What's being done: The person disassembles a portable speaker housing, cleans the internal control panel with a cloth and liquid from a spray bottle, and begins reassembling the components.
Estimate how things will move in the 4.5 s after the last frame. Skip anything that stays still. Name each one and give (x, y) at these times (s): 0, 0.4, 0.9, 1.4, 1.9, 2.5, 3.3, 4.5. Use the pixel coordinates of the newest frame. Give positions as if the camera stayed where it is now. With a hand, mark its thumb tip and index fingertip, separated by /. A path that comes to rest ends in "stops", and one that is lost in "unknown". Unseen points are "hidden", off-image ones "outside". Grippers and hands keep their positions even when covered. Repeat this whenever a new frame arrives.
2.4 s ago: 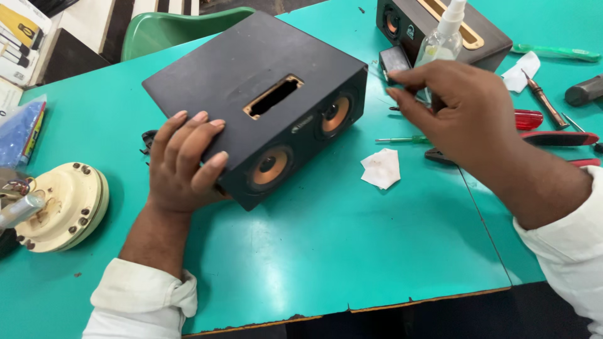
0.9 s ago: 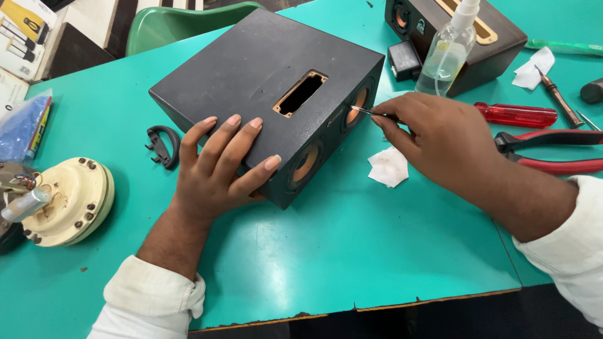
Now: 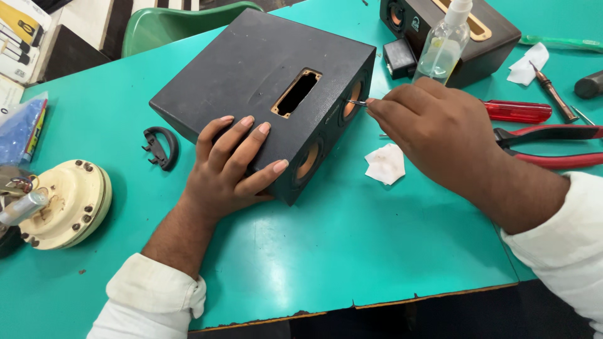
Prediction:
black tweezers: (369, 105) (373, 107) (367, 105) (383, 111) (378, 109) (363, 101) (363, 98) (393, 92)
left hand: (293, 190)/(284, 161) (296, 183)/(288, 162) (293, 181)/(283, 162) (294, 183)/(286, 160) (296, 178)/(286, 161) (292, 182)/(283, 160) (297, 175)/(293, 156) (292, 179)/(281, 156)
right hand: (373, 119)/(375, 106) (372, 110)/(374, 106) (370, 117)/(374, 108) (371, 120)/(375, 104) (369, 115)/(372, 104) (372, 115)/(367, 103) (379, 112)/(373, 101) (386, 100)/(391, 89)

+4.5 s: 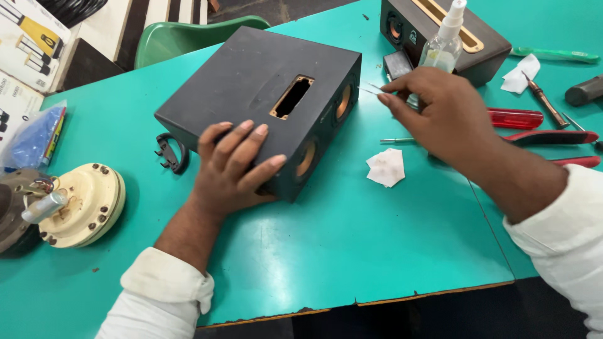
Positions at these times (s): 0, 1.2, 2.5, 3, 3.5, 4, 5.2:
black tweezers: (388, 94) (377, 103) (375, 108) (374, 102) (374, 102) (386, 108) (387, 101)
left hand: (292, 179)/(280, 156) (285, 172)/(239, 144) (299, 184)/(267, 152) (295, 181)/(260, 152) (302, 187)/(263, 155) (304, 187)/(273, 157) (312, 183)/(290, 154)
right hand: (382, 101)/(387, 91) (378, 112)/(384, 105) (376, 108)/(380, 114) (379, 113)/(384, 108) (380, 114)/(386, 107) (377, 117)/(386, 105) (379, 104)/(385, 101)

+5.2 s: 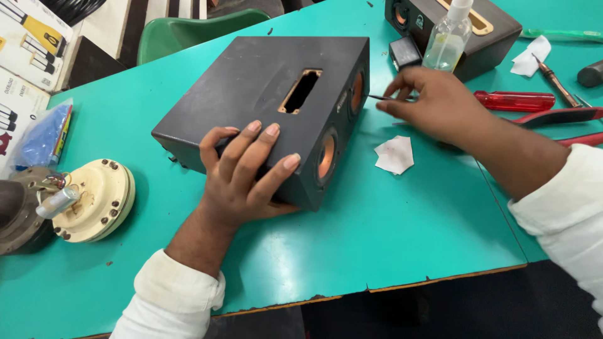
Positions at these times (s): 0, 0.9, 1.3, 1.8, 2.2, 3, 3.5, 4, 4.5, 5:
black speaker box with orange cones: (271, 113) (269, 116) (269, 116) (275, 113) (280, 109) (279, 100) (280, 98) (280, 97) (285, 99) (279, 102)
black tweezers: (392, 99) (388, 105) (381, 106) (408, 91) (492, 34) (488, 112) (494, 94) (490, 78) (412, 132) (409, 139)
red-handled screwdriver: (495, 100) (495, 100) (495, 100) (495, 100) (495, 100) (474, 128) (477, 111) (464, 110) (490, 101) (490, 101)
left hand: (317, 185)/(294, 158) (317, 194)/(291, 164) (314, 192)/(288, 165) (301, 203)/(282, 169) (292, 195)/(272, 164) (270, 192)/(263, 150) (269, 188)/(262, 148) (267, 190)/(262, 147) (258, 180)/(251, 144) (273, 231)/(252, 194)
right hand: (384, 102)/(390, 99) (385, 113)/(390, 104) (383, 108)/(387, 110) (408, 72)/(408, 85) (479, 36)/(476, 39) (497, 132)/(479, 111) (493, 115)/(485, 95) (494, 93)/(477, 75) (414, 139)/(403, 133) (415, 147)/(399, 141)

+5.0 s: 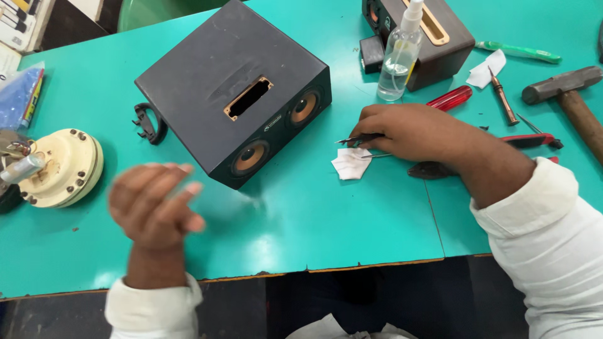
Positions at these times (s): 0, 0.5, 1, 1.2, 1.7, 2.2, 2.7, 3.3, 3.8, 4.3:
black speaker box with orange cones: (236, 89) (236, 89) (236, 89) (236, 89) (236, 89) (238, 99) (237, 96) (229, 98) stops
black tweezers: (362, 138) (369, 139) (381, 119) (377, 129) (375, 122) (363, 121) (306, 117) (306, 128) (299, 130) (289, 131)
small white cloth: (351, 164) (354, 164) (358, 170) (356, 174) (335, 197) stops
left hand: (208, 222)/(192, 185) (352, 168)/(344, 158) (349, 182)/(353, 163) (353, 197)/(356, 172) (229, 125)/(225, 112) (249, 204)/(245, 129) (245, 165)/(248, 115) (261, 165)/(249, 117) stops
right hand: (365, 147)/(353, 140) (371, 149)/(364, 138) (372, 132)/(372, 125) (371, 142)/(371, 134) (362, 134)/(367, 128) (348, 132)/(344, 119) (290, 119)/(291, 112) (292, 134)/(293, 127) (287, 133)/(291, 127) (284, 137)/(289, 130)

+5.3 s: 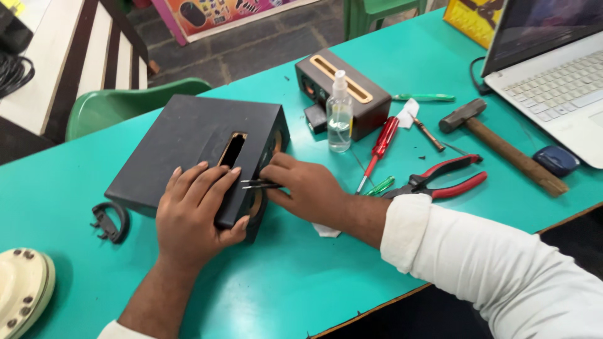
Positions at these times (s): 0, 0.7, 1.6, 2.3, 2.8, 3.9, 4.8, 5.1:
black tweezers: (262, 185) (262, 186) (259, 187) (257, 188) (254, 187) (260, 176) (264, 176) (269, 167)
right hand: (268, 193)/(264, 177) (265, 195)/(261, 179) (265, 196)/(262, 179) (262, 197)/(262, 181) (260, 194)/(263, 181) (256, 183)/(255, 177) (257, 180)/(254, 170) (259, 173)/(262, 167)

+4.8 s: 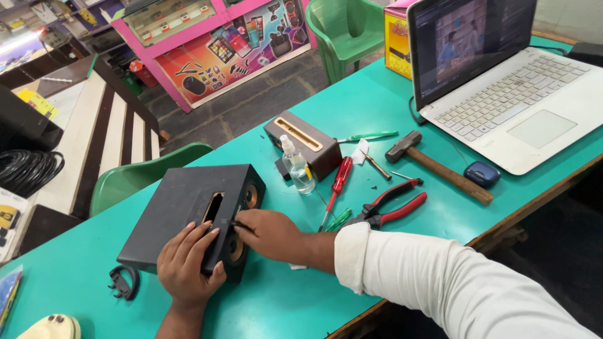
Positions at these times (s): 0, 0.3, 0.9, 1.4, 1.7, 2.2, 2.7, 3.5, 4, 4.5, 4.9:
black speaker box with orange cones: (196, 219) (188, 223) (174, 228) (178, 227) (177, 227) (178, 227) (178, 227) (175, 227) (175, 228) stops
black tweezers: (243, 226) (248, 217) (252, 226) (256, 232) (251, 232) (247, 234) (245, 234) (254, 237) (251, 232) (244, 233) (238, 236)
left hand: (223, 253)/(214, 229) (221, 259)/(207, 231) (224, 274)/(205, 235) (228, 275)/(208, 234) (228, 275)/(209, 234) (228, 275)/(207, 234) (228, 276)/(208, 235) (228, 275)/(207, 233) (225, 273)/(205, 234) (217, 269)/(202, 235) (220, 271)/(201, 236)
right hand: (237, 230)/(234, 222) (238, 223)/(243, 217) (249, 234)/(254, 227) (252, 240)/(257, 233) (248, 240)/(253, 233) (248, 242)/(255, 236) (247, 242)/(250, 235) (246, 246)/(253, 232) (248, 234)/(258, 233) (247, 240)/(253, 237) (243, 238)/(253, 236)

